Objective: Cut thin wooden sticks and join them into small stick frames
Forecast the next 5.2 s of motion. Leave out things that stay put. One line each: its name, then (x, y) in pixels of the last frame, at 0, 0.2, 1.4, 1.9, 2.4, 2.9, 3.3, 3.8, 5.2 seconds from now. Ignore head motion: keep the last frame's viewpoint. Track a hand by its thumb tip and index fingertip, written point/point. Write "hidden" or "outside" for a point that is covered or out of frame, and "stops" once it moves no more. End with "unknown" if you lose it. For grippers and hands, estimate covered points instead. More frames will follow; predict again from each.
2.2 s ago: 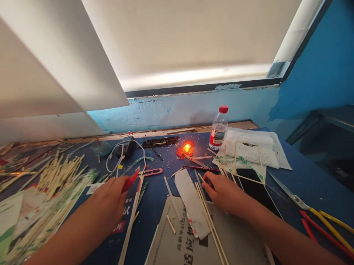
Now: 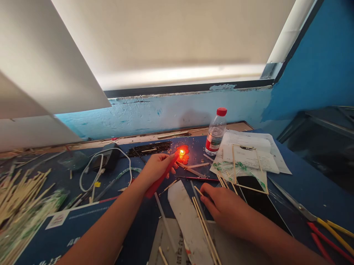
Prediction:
red candle: (161, 175) (162, 175) (162, 175) (164, 174) (164, 175) (165, 172) (165, 166) (169, 142) (180, 140)
short wooden stick: (199, 192) (199, 192) (204, 184) stops
left hand: (179, 156)/(177, 166) (179, 155)/(177, 165) (178, 160)/(177, 160) (180, 155)/(178, 166) (178, 158)/(178, 160) (174, 149)/(176, 159) (174, 146)/(175, 151) (169, 128)/(173, 131) (177, 132)/(179, 129)
right hand: (203, 197)/(205, 202) (203, 197)/(205, 202) (205, 189)/(201, 176) stops

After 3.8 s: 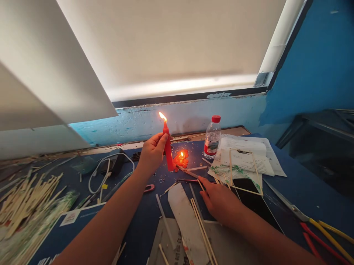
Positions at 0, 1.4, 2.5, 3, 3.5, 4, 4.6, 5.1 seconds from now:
red candle: (168, 147) (179, 145) stops
left hand: (168, 135)/(173, 137) (176, 138)/(178, 135) (178, 139)/(178, 136) (181, 141)/(178, 140) (182, 142)/(177, 140) (178, 140)/(176, 140) (183, 143)/(174, 140) (180, 140)/(171, 139)

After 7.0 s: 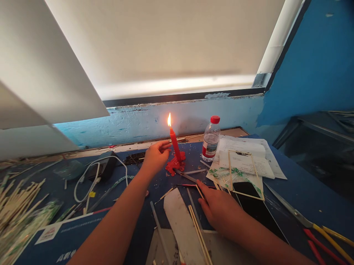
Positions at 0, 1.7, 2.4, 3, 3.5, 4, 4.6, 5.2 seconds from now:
left hand: (173, 147)/(172, 143) (177, 150)/(175, 146) (182, 154)/(180, 151) stops

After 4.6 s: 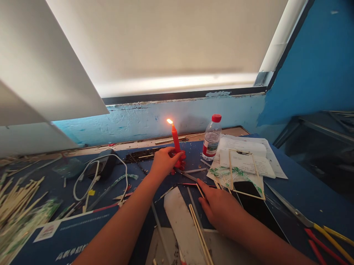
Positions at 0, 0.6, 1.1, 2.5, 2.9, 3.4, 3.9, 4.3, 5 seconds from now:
short wooden stick: (201, 191) (200, 191) (201, 191) (201, 192) (199, 194) (192, 200) stops
right hand: (202, 198)/(198, 180) (202, 197)/(198, 180) (203, 197)/(198, 180) (203, 199)/(198, 184) (201, 202)/(195, 185) (194, 212)/(186, 197) (194, 207)/(190, 209) stops

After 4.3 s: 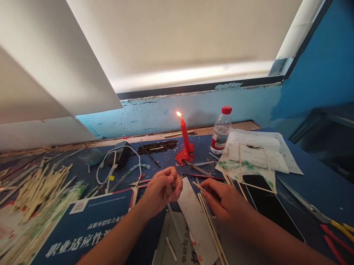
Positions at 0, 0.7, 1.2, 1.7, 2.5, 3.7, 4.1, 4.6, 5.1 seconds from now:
short wooden stick: (200, 188) (200, 188) (200, 188) (208, 179) (210, 192) (202, 184) (203, 182) (200, 174) (196, 169)
left hand: (178, 179)/(170, 183) (180, 182)/(172, 184) (180, 176)/(178, 183) (183, 169)/(185, 169) (190, 177)/(193, 177) (190, 175)/(186, 179) (193, 178)/(192, 179) (192, 178)/(189, 179) (186, 172)/(184, 175)
right hand: (203, 193)/(199, 196) (203, 195)/(200, 197) (203, 194)/(200, 197) (209, 182)/(204, 187) (206, 179)/(204, 186) (208, 178)/(214, 178) (205, 182)/(212, 183) (264, 162)/(268, 159) (264, 164)/(266, 174)

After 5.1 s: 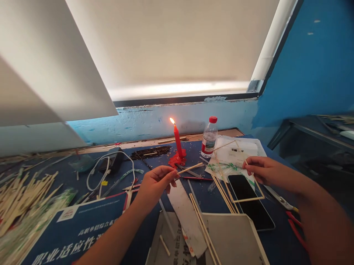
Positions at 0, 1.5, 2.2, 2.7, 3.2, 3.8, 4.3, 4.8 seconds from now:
short wooden stick: (188, 169) (190, 165) (191, 166) (191, 166) (195, 167) stops
square wooden stick frame: (238, 172) (210, 196) (210, 196) (210, 196) (212, 198) stops
left hand: (179, 172)/(177, 175) (180, 173)/(180, 173) (180, 176)/(182, 173) (180, 176)/(182, 174) (182, 176)/(185, 174) stops
right hand: (243, 163)/(245, 172) (221, 190)/(220, 196) (220, 189)/(222, 196) (220, 187)/(219, 192) (210, 165)/(205, 155) (213, 159)/(208, 158) stops

